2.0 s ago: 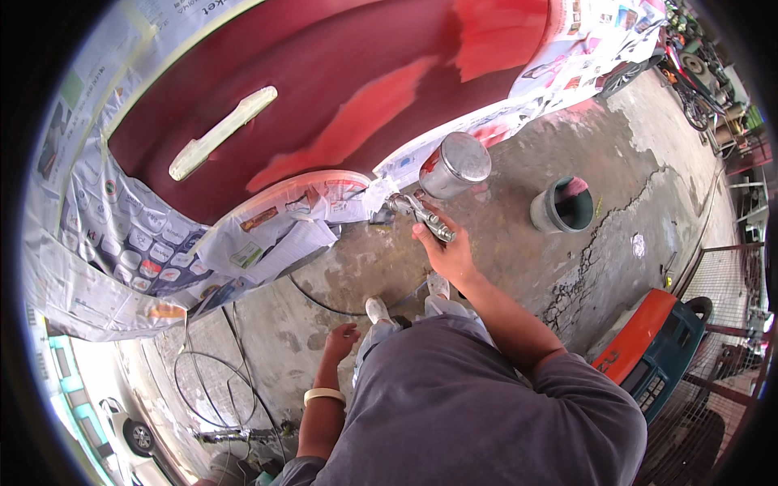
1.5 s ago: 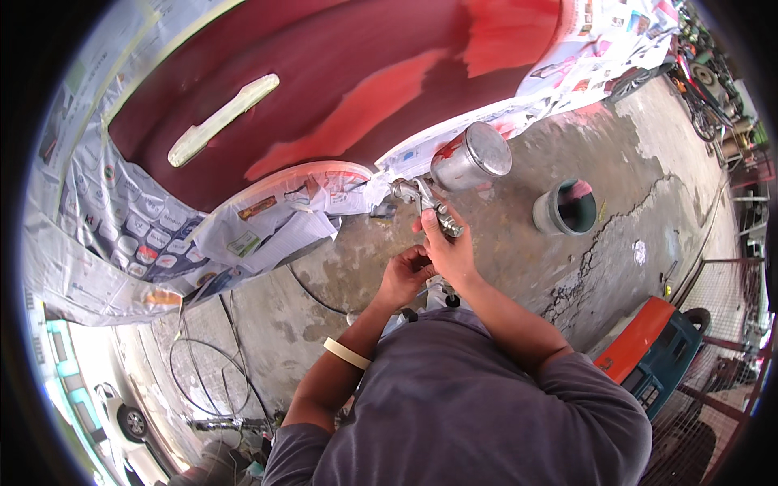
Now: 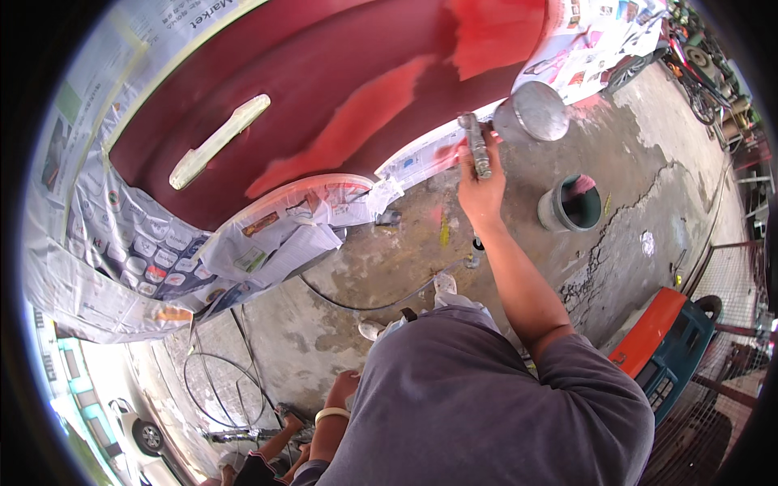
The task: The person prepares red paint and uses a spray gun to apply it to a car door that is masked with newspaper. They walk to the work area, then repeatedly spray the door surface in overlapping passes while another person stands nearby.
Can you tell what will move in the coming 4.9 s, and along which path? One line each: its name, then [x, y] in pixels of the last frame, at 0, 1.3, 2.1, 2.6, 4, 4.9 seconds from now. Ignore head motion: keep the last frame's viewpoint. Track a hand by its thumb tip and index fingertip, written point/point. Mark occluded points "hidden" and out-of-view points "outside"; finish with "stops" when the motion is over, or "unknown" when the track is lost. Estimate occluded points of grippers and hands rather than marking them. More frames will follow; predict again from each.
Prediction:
silver spray gun with paint cup: [508, 126] [465, 116] [392, 171] [384, 205] [405, 178] [419, 172]
left hand: [362, 377]/[358, 371] [358, 344]/[353, 337] [330, 343]/[328, 339] [319, 345]/[317, 341] [320, 341]/[319, 335] [324, 333]/[322, 327]
right hand: [460, 150]/[479, 130] [433, 151]/[445, 132] [367, 213]/[379, 188] [346, 236]/[364, 210] [379, 211]/[391, 192] [396, 208]/[407, 191]

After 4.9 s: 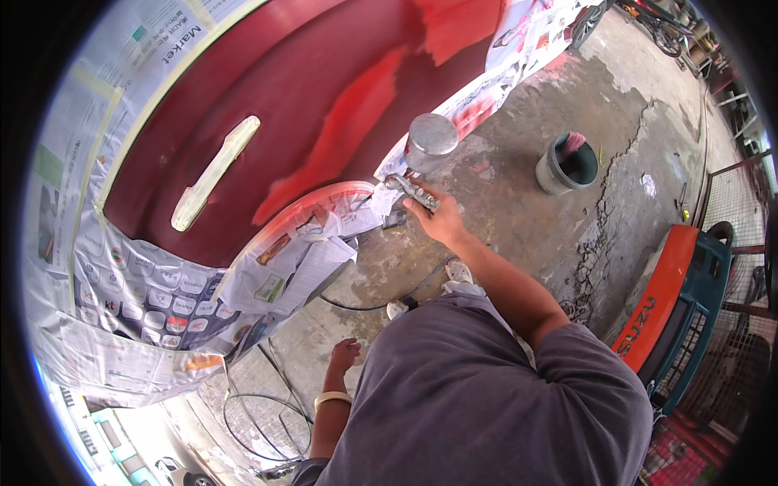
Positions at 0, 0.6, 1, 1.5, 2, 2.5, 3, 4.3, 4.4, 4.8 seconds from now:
silver spray gun with paint cup: [421, 162] [447, 131] [467, 118] [377, 171] [416, 147] [311, 224] [371, 189] [406, 225] [418, 231] [481, 254]
left hand: [359, 345]/[356, 340] [359, 344]/[355, 340] [363, 345]/[359, 340] [357, 345]/[353, 340] [346, 352]/[344, 347] [333, 360]/[332, 355] [332, 358]/[331, 353] [336, 362]/[336, 356] [343, 361]/[343, 356] [359, 335]/[359, 331]
right hand: [407, 202]/[413, 184] [426, 166]/[434, 152] [432, 148]/[447, 130] [361, 225]/[367, 199] [373, 196]/[393, 166] [302, 279]/[305, 255] [335, 235]/[352, 212] [379, 259]/[396, 240] [382, 268]/[395, 247] [456, 287]/[465, 263]

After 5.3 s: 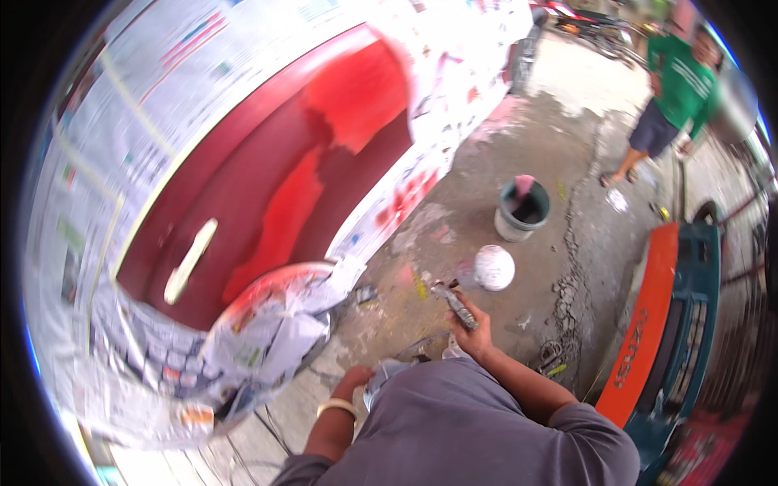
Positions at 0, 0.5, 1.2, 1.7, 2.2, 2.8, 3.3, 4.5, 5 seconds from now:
silver spray gun with paint cup: [475, 281] [460, 279] [443, 232] [440, 206] [431, 194] [447, 164] [428, 169] [444, 161] [442, 163]
left hand: [375, 373]/[370, 376] [314, 302]/[325, 300] [326, 250]/[339, 251] [356, 219]/[366, 223] [393, 242]/[398, 247] [410, 225]/[415, 227] [406, 238]/[413, 242] stops
right hand: [448, 314]/[453, 295] [452, 320]/[446, 307] [430, 271]/[431, 262] [415, 244]/[421, 232] [408, 226]/[414, 215] [436, 195]/[438, 190] [426, 202]/[423, 193] [433, 190]/[435, 183] [432, 192]/[434, 186]

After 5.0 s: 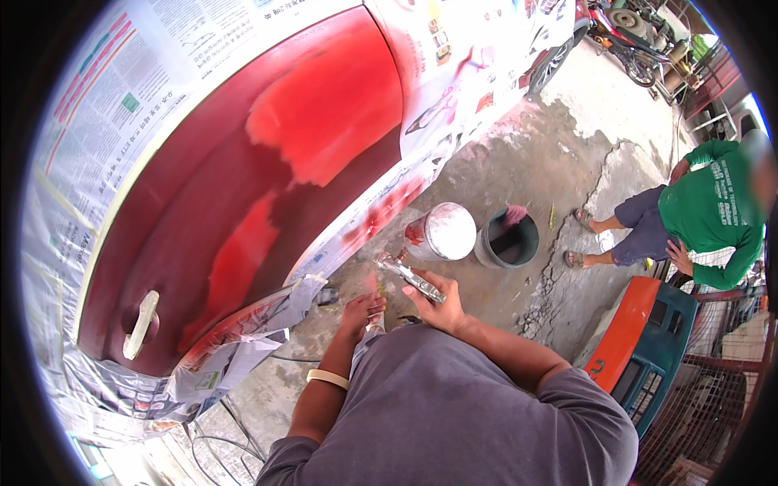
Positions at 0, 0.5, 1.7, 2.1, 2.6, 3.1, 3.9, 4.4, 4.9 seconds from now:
silver spray gun with paint cup: [428, 245] [432, 246] [520, 194] [519, 191] [506, 191] [499, 188] [497, 198] [486, 206] [466, 238]
left hand: [372, 295]/[379, 295] [374, 295]/[380, 296] [336, 208]/[348, 207] [346, 176]/[358, 173] [351, 171]/[365, 169] [352, 159]/[368, 157] [376, 169]/[383, 164] outside outside
right hand: [406, 289]/[411, 273] [408, 290]/[412, 274] [476, 219]/[479, 214] [474, 221]/[477, 211] [459, 225]/[463, 214] [452, 224]/[456, 214] [452, 233]/[459, 215] [456, 247]/[458, 234] [454, 278]/[449, 276]

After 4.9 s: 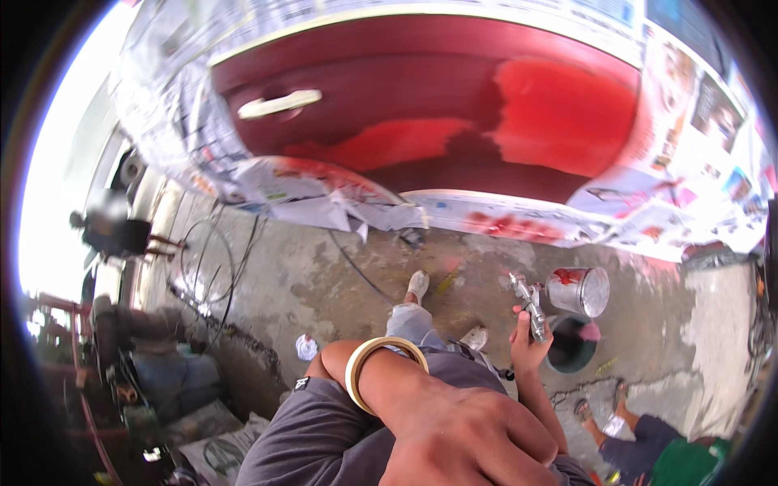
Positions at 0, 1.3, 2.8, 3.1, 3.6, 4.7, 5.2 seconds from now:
silver spray gun with paint cup: [559, 295] [358, 333] [368, 334] stops
left hand: outside [337, 339]/[341, 326] [350, 340]/[355, 331] [349, 338]/[355, 330] [349, 338]/[355, 329] [343, 342]/[350, 333] [342, 341]/[349, 333]
right hand: [524, 311]/[521, 308] [348, 367]/[353, 353] [359, 366]/[361, 355] [365, 361]/[367, 347] stops

